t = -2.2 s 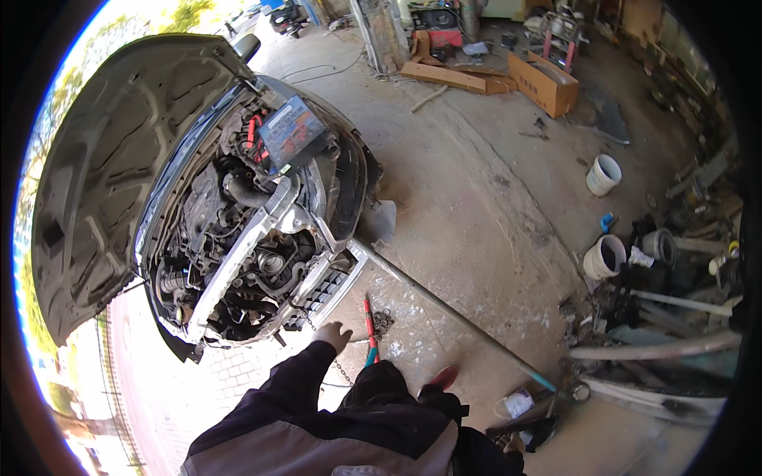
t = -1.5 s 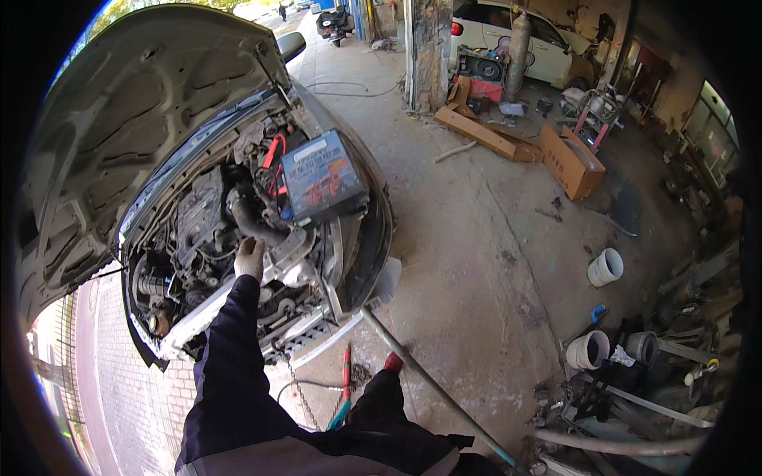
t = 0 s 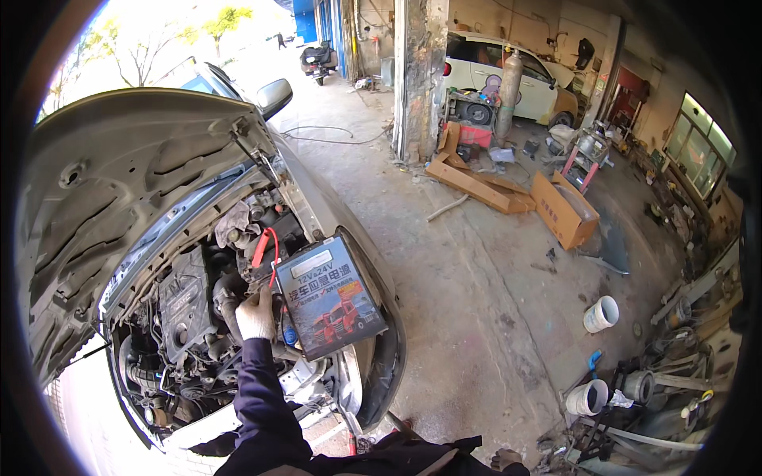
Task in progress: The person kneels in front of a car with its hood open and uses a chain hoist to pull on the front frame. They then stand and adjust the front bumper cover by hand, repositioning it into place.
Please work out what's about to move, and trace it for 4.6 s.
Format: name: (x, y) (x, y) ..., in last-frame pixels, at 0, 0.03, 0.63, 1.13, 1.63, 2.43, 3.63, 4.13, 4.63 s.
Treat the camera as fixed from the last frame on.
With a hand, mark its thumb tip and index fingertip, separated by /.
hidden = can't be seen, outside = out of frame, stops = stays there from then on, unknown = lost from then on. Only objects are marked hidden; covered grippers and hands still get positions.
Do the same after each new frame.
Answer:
black plastic bumper support frame with paper label: (613, 405) (613, 405) (613, 405) (613, 405) (613, 405) (613, 405) (605, 415) (612, 401) (601, 345)
left hand: (261, 285)/(264, 296) (264, 290)/(265, 302) (279, 339)/(272, 339) (333, 383)/(322, 381) (421, 395)/(416, 390) (391, 437)/(380, 436) outside outside (557, 427)/(541, 410)
right hand: (497, 451)/(496, 454) (496, 452)/(495, 455) (497, 460)/(494, 463) (510, 471)/(507, 474) outside outside (589, 434)/(593, 434) (605, 422)/(611, 421) (594, 423)/(599, 420)

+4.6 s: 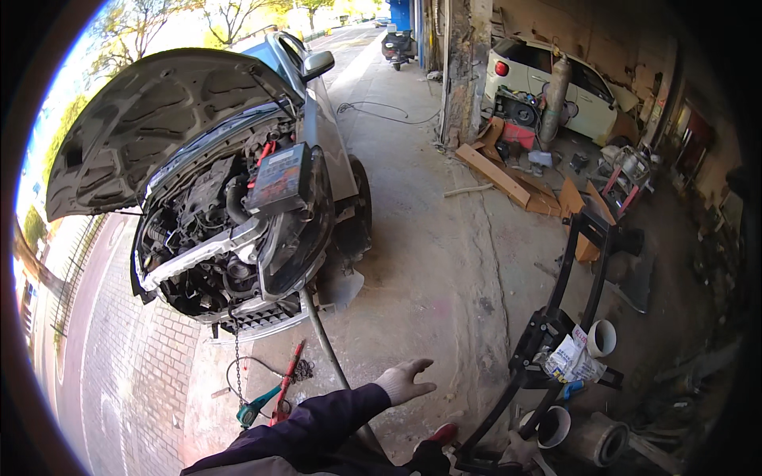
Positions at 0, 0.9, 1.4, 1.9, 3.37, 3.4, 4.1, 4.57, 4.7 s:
black plastic bumper support frame with paper label: (551, 339) (272, 306) (208, 360) (134, 350) (162, 299) (163, 297) (180, 284) stops
left hand: (433, 386)/(428, 360) (243, 333)/(246, 334) (207, 378)/(218, 375) (134, 388)/(142, 392) (162, 315)/(158, 316) (162, 312)/(159, 314) (186, 277)/(186, 278) (172, 282)/(170, 273) (168, 289)/(162, 281)
right hand: (512, 437)/(522, 438) (369, 397)/(374, 388) (318, 409)/(321, 399) (220, 397)/(218, 378) (200, 321)/(195, 325) (200, 319)/(195, 324) (219, 289)/(221, 299) (220, 281)/(228, 305) (223, 284)/(229, 308)

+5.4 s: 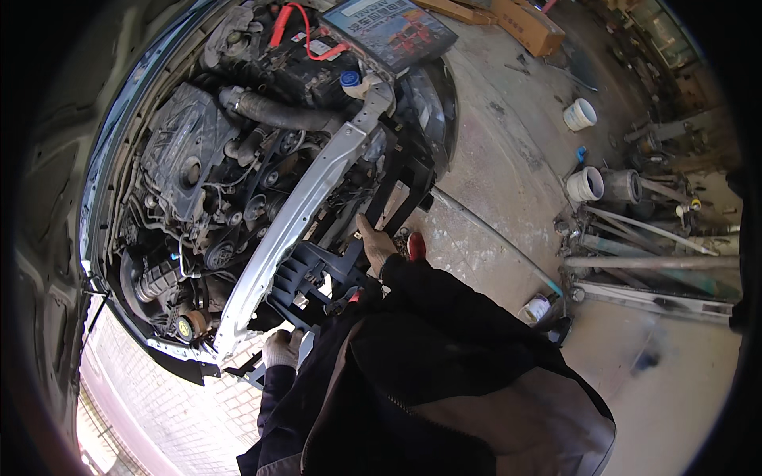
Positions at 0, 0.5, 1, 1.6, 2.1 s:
right hand: (361, 213)/(360, 237) (388, 201)/(375, 218) (456, 165)/(434, 169) (453, 159)/(432, 166) (447, 192)/(429, 203)

